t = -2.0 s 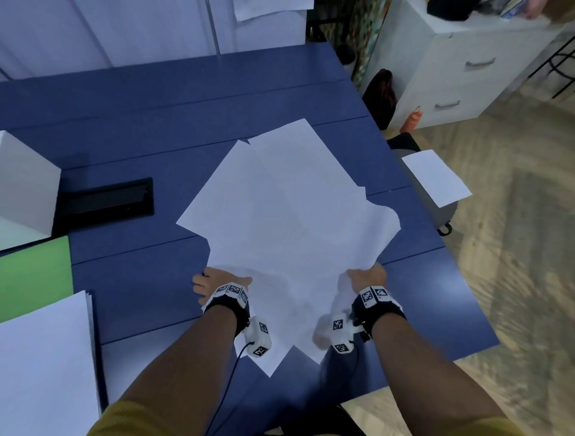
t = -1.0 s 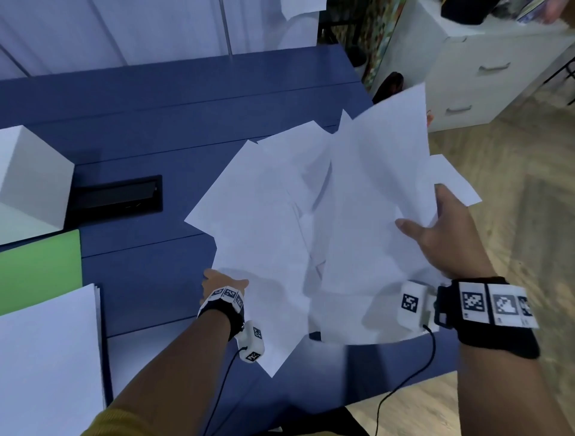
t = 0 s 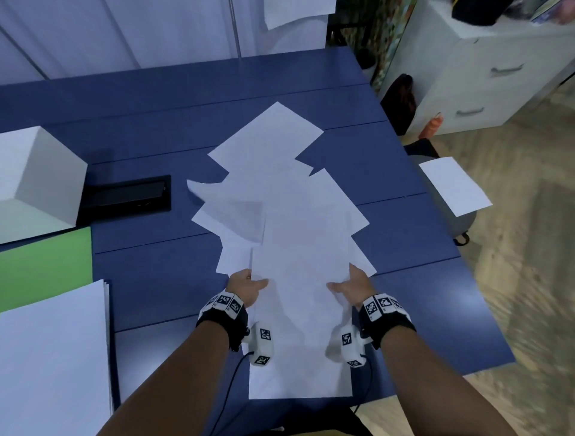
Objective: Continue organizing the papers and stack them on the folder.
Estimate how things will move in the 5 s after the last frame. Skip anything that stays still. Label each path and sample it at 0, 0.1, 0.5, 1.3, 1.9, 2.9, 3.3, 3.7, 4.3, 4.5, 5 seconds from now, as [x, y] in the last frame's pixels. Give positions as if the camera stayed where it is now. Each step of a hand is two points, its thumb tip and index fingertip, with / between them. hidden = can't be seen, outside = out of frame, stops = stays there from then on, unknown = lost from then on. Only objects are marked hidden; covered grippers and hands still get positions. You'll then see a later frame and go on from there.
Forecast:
bunch of white paper sheets: [301, 301] [300, 304] [300, 307] [306, 294] [295, 272] [282, 305] [276, 231] [286, 223] [276, 249] [274, 238] [249, 240]
left hand: [270, 282]/[259, 285] [263, 287]/[252, 289] [252, 265]/[240, 258] [228, 203]/[186, 196] [214, 204]/[210, 201] [238, 275]/[244, 277] [241, 243]/[237, 231] [237, 245]/[233, 235] [235, 262]/[226, 242] [233, 260]/[230, 238] [208, 256]/[212, 242]
right hand: [326, 287]/[332, 274] [326, 286]/[330, 278] [327, 288]/[333, 283] [341, 291]/[337, 284] [328, 270]/[328, 266] [311, 273]/[330, 278] [317, 245]/[322, 236] [311, 251]/[313, 236] [304, 257]/[306, 242] [301, 256]/[304, 244] [293, 248]/[289, 241]

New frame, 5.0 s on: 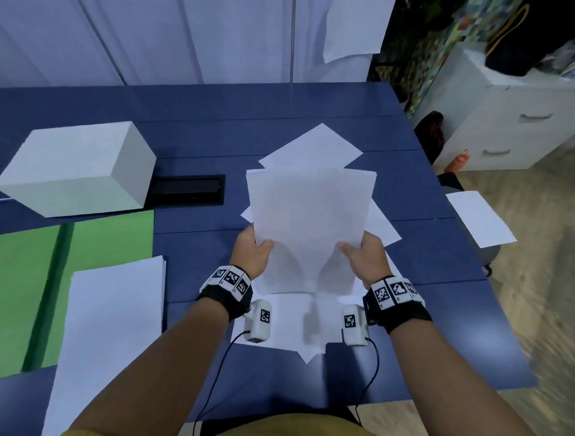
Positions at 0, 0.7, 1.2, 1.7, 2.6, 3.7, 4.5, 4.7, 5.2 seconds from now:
bunch of white paper sheets: [309, 230] [117, 330] [115, 336] [114, 327] stops
bunch of white paper sheets: hidden [316, 273] [316, 273] [316, 273] [316, 287] [329, 269] [359, 267] [347, 279] [314, 310]
left hand: [268, 241]/[273, 230] [80, 321]/[76, 321] [83, 335]/[64, 332] [113, 308]/[81, 292] [283, 278]/[266, 280] [262, 278]/[261, 276] [250, 287]/[249, 283] [252, 286]/[251, 282] [266, 285]/[268, 293]
right hand: [342, 244]/[340, 237] [167, 311]/[165, 305] [157, 313]/[165, 303] [184, 283]/[199, 273] [359, 275]/[390, 262] [404, 236]/[410, 228] [417, 218]/[411, 205] [402, 212]/[393, 198] [353, 254]/[350, 250]

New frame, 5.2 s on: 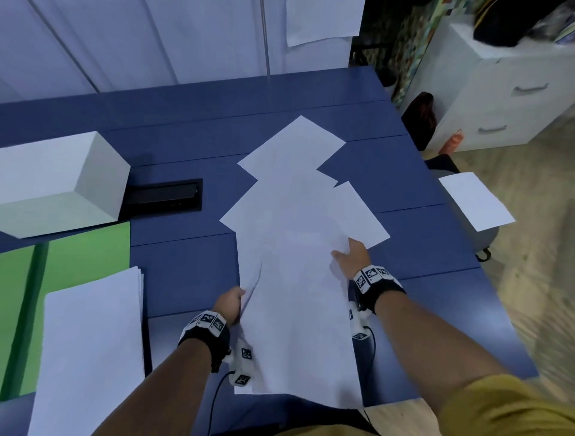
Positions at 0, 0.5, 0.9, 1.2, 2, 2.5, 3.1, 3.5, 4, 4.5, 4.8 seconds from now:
bunch of white paper sheets: [296, 315] [300, 313] [290, 265] [288, 252] [297, 241] [304, 240] [303, 233] [259, 251] [148, 324] [90, 363] [90, 362]
left hand: [247, 292]/[249, 300] [268, 295]/[268, 289] [260, 278]/[264, 274] [255, 268]/[256, 269] [254, 251]/[253, 237] [257, 253]/[261, 244] [258, 252]/[263, 245] [214, 255]/[217, 259] [97, 324]/[100, 327] [44, 362]/[46, 356] [54, 366]/[45, 359]
right hand: [335, 252]/[333, 249] [319, 250]/[332, 241] [324, 274]/[330, 252] [323, 259]/[328, 229] [333, 241]/[335, 230] [330, 244]/[332, 235] [333, 248]/[331, 240] [307, 248]/[309, 252] [200, 299]/[198, 307] [143, 344]/[141, 342] [134, 339]/[145, 328]

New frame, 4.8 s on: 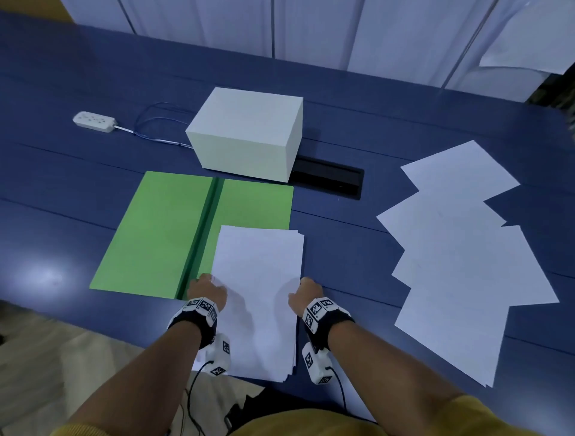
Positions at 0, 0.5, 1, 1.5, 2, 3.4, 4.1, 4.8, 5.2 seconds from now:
bunch of white paper sheets: [256, 299] [261, 298] [272, 285] stops
bunch of white paper sheets: [454, 324] [454, 324] [454, 324] [438, 311] [448, 315] [445, 331] [459, 325] [461, 334] [458, 328]
left hand: [220, 288]/[209, 278] [225, 290]/[216, 278] [254, 269]/[244, 254] [415, 301]/[398, 282] [431, 318]/[421, 309] [443, 315]/[450, 314] [438, 300]/[444, 298] [446, 285]/[440, 301] [449, 306]/[454, 299]
right hand: [294, 295]/[300, 289] [299, 296]/[304, 293] [397, 275]/[408, 271] [474, 324]/[505, 329] [480, 329]/[500, 340] [533, 296]/[533, 294] outside [506, 306]/[522, 320] [499, 303]/[501, 303]

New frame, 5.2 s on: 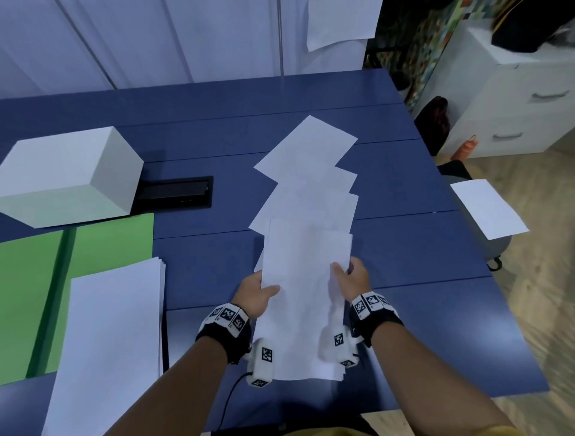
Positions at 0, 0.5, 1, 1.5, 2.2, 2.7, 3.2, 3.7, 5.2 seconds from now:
bunch of white paper sheets: [304, 301] [299, 264] [303, 233] [304, 252] [258, 250] [174, 318] [140, 342] [139, 341] [112, 322]
bunch of white paper sheets: [307, 180] [307, 180] [307, 180] [307, 180] [307, 180] [307, 180] [307, 180] [307, 180] [307, 195]
left hand: [276, 287]/[281, 278] [275, 265]/[283, 252] [258, 252]/[260, 234] [263, 252]/[263, 249] [199, 253]/[202, 250] [103, 325]/[101, 315] [67, 352]/[66, 344] [73, 353]/[65, 340] [309, 213]/[302, 187]
right hand: [335, 264]/[341, 263] [324, 265]/[323, 252] [335, 241]/[335, 229] [331, 255]/[329, 252] [294, 246]/[290, 253] [194, 306]/[195, 313] [158, 333]/[167, 334] [155, 324]/[168, 299] [320, 237]/[333, 218]

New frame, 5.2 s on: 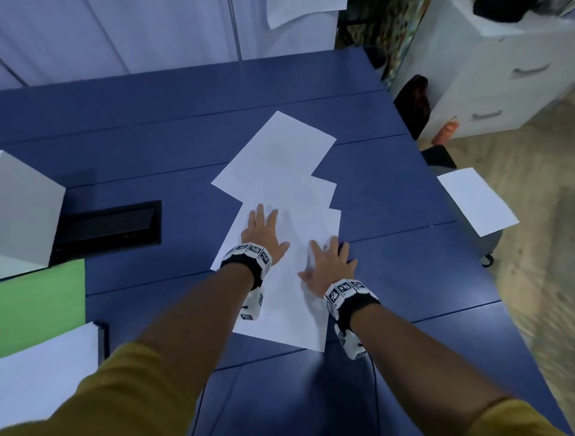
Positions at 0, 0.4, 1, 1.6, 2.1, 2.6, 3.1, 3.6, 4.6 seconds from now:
bunch of white paper sheets: [280, 225] [279, 242] [271, 319] [271, 337] [282, 367] [286, 367] [290, 367] [288, 367] [268, 313]
left hand: [285, 242]/[273, 209] [283, 266]/[273, 234] [277, 360]/[266, 323] [230, 302]/[193, 292] [243, 407]/[210, 386] [263, 371]/[237, 361] [265, 387]/[239, 364] [264, 384]/[237, 368] [231, 359]/[229, 338]
right hand: [301, 271]/[314, 244] [305, 291]/[315, 257] [312, 363]/[342, 334] [320, 349]/[348, 328] [325, 348]/[349, 328] [328, 352]/[345, 332] [333, 357]/[344, 345] [321, 360]/[343, 348] [308, 346]/[307, 324]

